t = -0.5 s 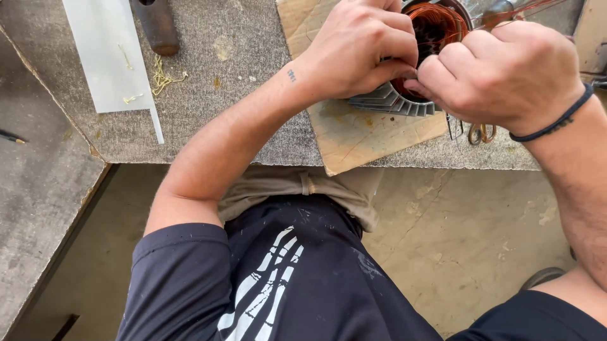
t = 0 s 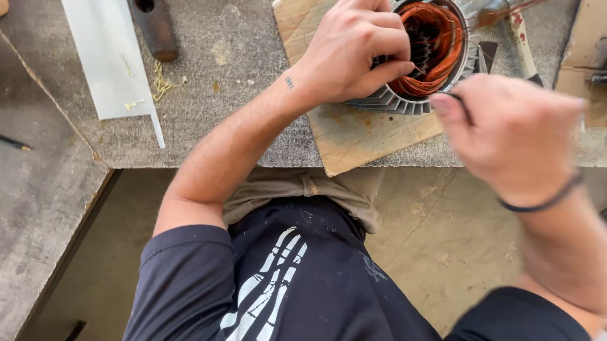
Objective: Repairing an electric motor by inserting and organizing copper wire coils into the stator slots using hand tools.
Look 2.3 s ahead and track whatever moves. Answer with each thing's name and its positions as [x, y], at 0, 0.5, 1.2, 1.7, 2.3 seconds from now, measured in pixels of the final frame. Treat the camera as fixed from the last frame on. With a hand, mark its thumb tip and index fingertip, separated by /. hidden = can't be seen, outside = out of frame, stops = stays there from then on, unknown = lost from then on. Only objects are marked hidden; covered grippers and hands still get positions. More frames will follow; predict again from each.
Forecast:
small dark scraping knife: [455, 100] [413, 80] [419, 82] [567, 132] [489, 94]
left hand: [414, 67]/[396, 62] [400, 69]/[390, 65] [403, 68]/[390, 67] [424, 64]/[404, 66] [470, 129]/[447, 131]
right hand: [437, 97]/[464, 108] [399, 76]/[409, 64] [397, 77]/[413, 72] [540, 118]/[563, 115] [470, 78]/[474, 70]

